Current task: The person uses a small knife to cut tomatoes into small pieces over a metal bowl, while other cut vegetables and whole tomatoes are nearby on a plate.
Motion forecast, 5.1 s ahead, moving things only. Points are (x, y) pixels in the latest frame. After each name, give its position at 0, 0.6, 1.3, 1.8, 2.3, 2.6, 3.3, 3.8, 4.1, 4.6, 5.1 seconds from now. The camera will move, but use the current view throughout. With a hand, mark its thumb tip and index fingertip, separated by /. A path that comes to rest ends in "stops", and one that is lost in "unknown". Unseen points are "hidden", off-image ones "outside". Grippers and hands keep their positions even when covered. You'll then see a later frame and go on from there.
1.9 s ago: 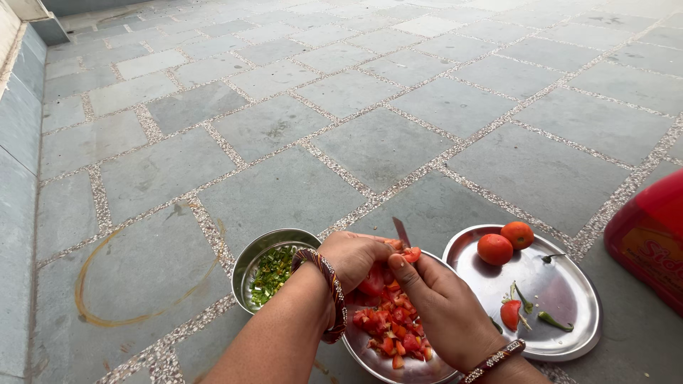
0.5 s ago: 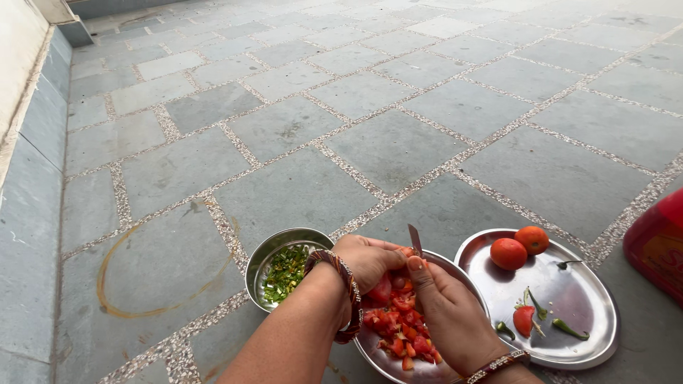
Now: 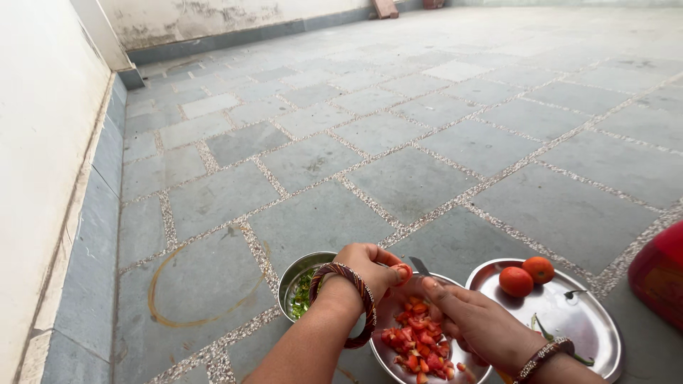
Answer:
small knife with yellow handle: (432, 283) (447, 277) (455, 264) (425, 271) (410, 267) (438, 250) (436, 254) (436, 261) (437, 277) (456, 269) (464, 263)
small tomato slice: (401, 273) (392, 266) (416, 258) (401, 263) (402, 263) (410, 245) (423, 252) (389, 241) hidden hidden hidden
large tomato chunk: hidden hidden (375, 276) (355, 294) (352, 301) (366, 287) (379, 292) (376, 287) (393, 285) (422, 262) (416, 255)
left hand: (409, 273)/(401, 270) (399, 272)/(389, 254) (419, 251)/(417, 250) (401, 257)/(410, 260) (397, 262)/(408, 260) (408, 242)/(412, 237) (419, 244)/(424, 242) (401, 259)/(392, 233) (413, 261)/(406, 245) (423, 228)/(419, 246) (415, 223)/(426, 253)
right hand: (432, 285)/(436, 323) (446, 290)/(437, 273) (449, 264)/(444, 275) (406, 276)/(411, 296) (416, 278)/(391, 290) (433, 261)/(414, 264) (439, 260)/(411, 265) (438, 254)/(426, 284) (414, 309)/(412, 290) (422, 275)/(420, 265) (414, 270)/(440, 280)

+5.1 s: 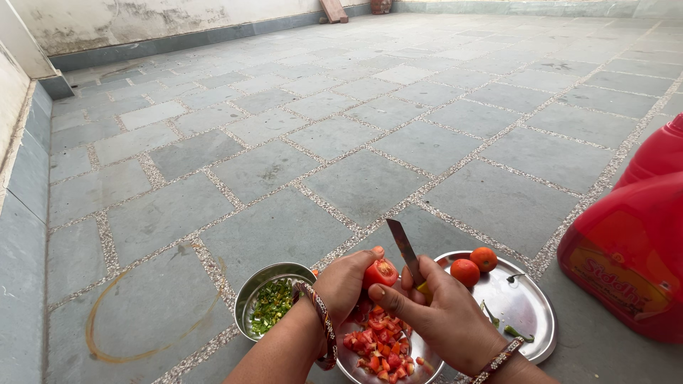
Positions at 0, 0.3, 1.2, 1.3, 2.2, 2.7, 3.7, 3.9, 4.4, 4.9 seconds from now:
small knife with yellow handle: (417, 277) (411, 278) (400, 279) (400, 277) (394, 298) (405, 286) (412, 280) (419, 305) (404, 339) (410, 286)
large tomato chunk: (380, 274) (383, 274) (394, 263) (396, 263) (374, 283) (355, 296) (339, 304) (340, 308) (339, 313) (339, 316)
tomato wedge: hidden hidden hidden hidden hidden (374, 261) (364, 258) (363, 261) (365, 263) (369, 274)
left hand: (378, 247)/(388, 272) (376, 252)/(395, 265) (370, 243)/(391, 246) (367, 235)/(392, 247) (369, 250)/(384, 258) (362, 264)/(373, 259) (368, 254)/(369, 264) (368, 263)/(367, 268) (366, 266)/(366, 270) (369, 273)/(370, 277)
right hand: (376, 287)/(400, 294) (370, 289)/(402, 294) (394, 275)/(372, 300) (403, 276)/(371, 298) (398, 265)/(413, 319) (391, 270)/(378, 297) (412, 293)/(397, 266) (431, 324)/(418, 312) (412, 341)/(401, 333) (411, 285)/(405, 280)

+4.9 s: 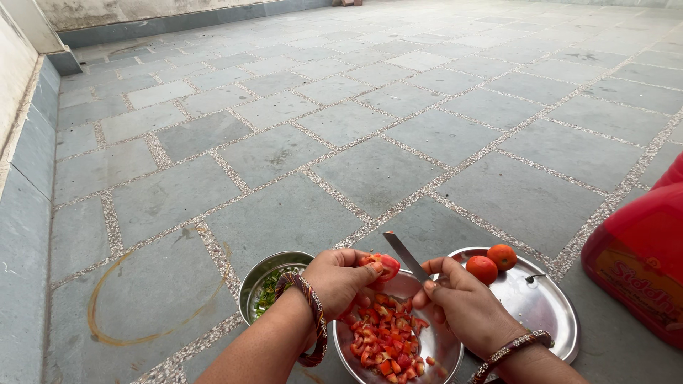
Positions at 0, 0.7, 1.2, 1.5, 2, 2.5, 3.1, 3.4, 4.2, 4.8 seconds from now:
small knife with yellow handle: (424, 279) (414, 282) (408, 281) (410, 281) (418, 274) (418, 279) (416, 281) (409, 280) (414, 268) (411, 267)
large tomato chunk: (348, 308) (353, 316) (358, 333) (362, 344) (368, 362) stops
tomato wedge: (381, 266) (391, 272) (390, 277) (393, 277) (390, 272) (397, 265) (393, 270) (390, 272) (401, 256) (398, 252)
left hand: (382, 264)/(382, 269) (388, 268)/(397, 275) (391, 270)/(396, 280) (396, 271)/(402, 280) (393, 269)/(397, 276) (396, 264)/(403, 270) (396, 264)/(400, 270) (395, 271)/(389, 275) (395, 257)/(404, 260) (392, 257)/(404, 261)
right hand: (425, 279)/(419, 273) (413, 264)/(412, 303) (408, 272)/(394, 305) (413, 270)/(421, 310) (406, 270)/(395, 287) (411, 260)/(410, 295) (413, 262)/(437, 312) (405, 267)/(414, 310) (410, 265)/(400, 295) (411, 259)/(395, 293)

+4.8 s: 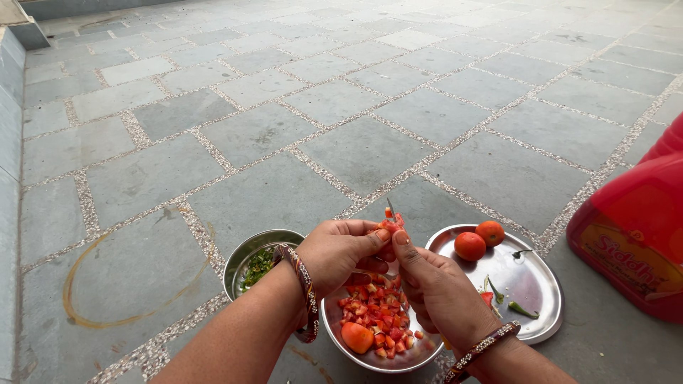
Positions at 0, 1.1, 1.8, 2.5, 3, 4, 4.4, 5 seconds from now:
small knife with yellow handle: (403, 243) (402, 252) (409, 245) (400, 254) (423, 255) (408, 250) (404, 250) (398, 259)
tomato wedge: (390, 229) (387, 245) (387, 234) (373, 243) (372, 246) (386, 239) (386, 246) (382, 250)
left hand: (384, 234)/(396, 238) (388, 238)/(395, 241) (384, 228)/(392, 242) (371, 242)/(379, 244) (371, 249)/(378, 248) (382, 244)/(391, 241) (391, 245)/(388, 250) (387, 249)/(382, 248)
right hand: (403, 235)/(386, 270) (403, 244)/(381, 273) (399, 240)/(386, 266) (397, 253)/(375, 262) (389, 266)/(403, 266) (395, 250)/(384, 267) (392, 245)/(384, 267) (396, 246)/(415, 295)

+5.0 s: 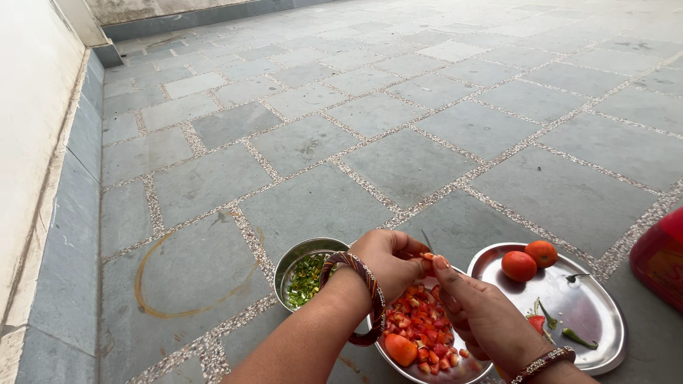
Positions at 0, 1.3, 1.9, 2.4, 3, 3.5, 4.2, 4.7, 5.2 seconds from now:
small knife with yellow handle: (442, 272) (464, 273) (449, 259) (443, 267) (437, 271) (442, 283) (448, 264) (452, 263) (442, 279)
tomato wedge: (426, 261) (427, 256) (434, 249) (424, 250) (426, 259) (430, 262) (442, 253) (429, 259) (427, 266)
left hand: (431, 261)/(425, 260) (432, 259)/(431, 258) (436, 247)/(438, 252) (432, 252)/(432, 253) (430, 255)/(431, 263) (437, 255)/(433, 269) (432, 256)/(439, 261) (427, 258)/(436, 260) (427, 264)/(432, 264)
right hand: (439, 259)/(458, 308) (439, 265)/(444, 281) (447, 256)/(427, 278) (443, 253)/(462, 302) (429, 271)/(421, 281) (445, 268)/(465, 314) (442, 264)/(412, 268) (439, 263)/(428, 273) (442, 266)/(454, 311)

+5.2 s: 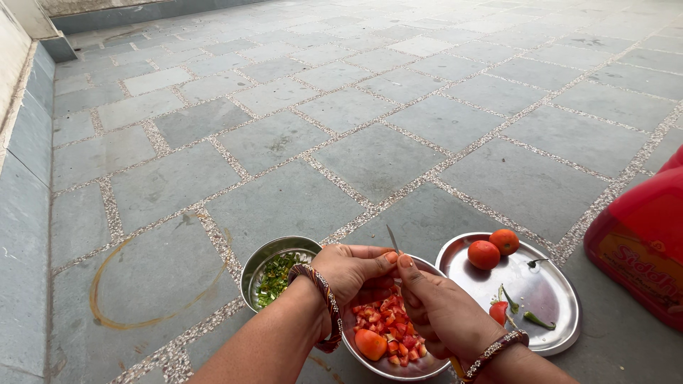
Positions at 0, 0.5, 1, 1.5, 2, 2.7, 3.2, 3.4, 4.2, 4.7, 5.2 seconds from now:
small knife with yellow handle: (408, 271) (394, 285) (411, 294) (426, 279) (435, 259) (432, 252) (403, 264) (404, 272) (408, 289) (419, 287) (425, 275)
large tomato chunk: (370, 343) (370, 343) (379, 350) (388, 309) (399, 263) (412, 258) (408, 250) (415, 251) (417, 257) (395, 264) (384, 276)
left hand: (392, 257)/(398, 257) (370, 346)/(374, 333) (374, 363)/(370, 347) (409, 295)/(395, 282) (403, 259)/(406, 260) (411, 249)/(417, 251) (404, 242)/(413, 244) (404, 223)/(420, 229) (403, 238)/(421, 243) (404, 238)/(421, 222) (377, 260)/(381, 251)
right hand: (407, 258)/(419, 302) (388, 282)/(398, 314) (386, 307)/(398, 303) (410, 261)/(409, 285) (393, 289)/(425, 258) (404, 271)/(436, 269) (407, 270)/(407, 283) (414, 254)/(420, 306) (415, 261)/(424, 308) (416, 246)/(433, 296) (399, 261)/(409, 286)

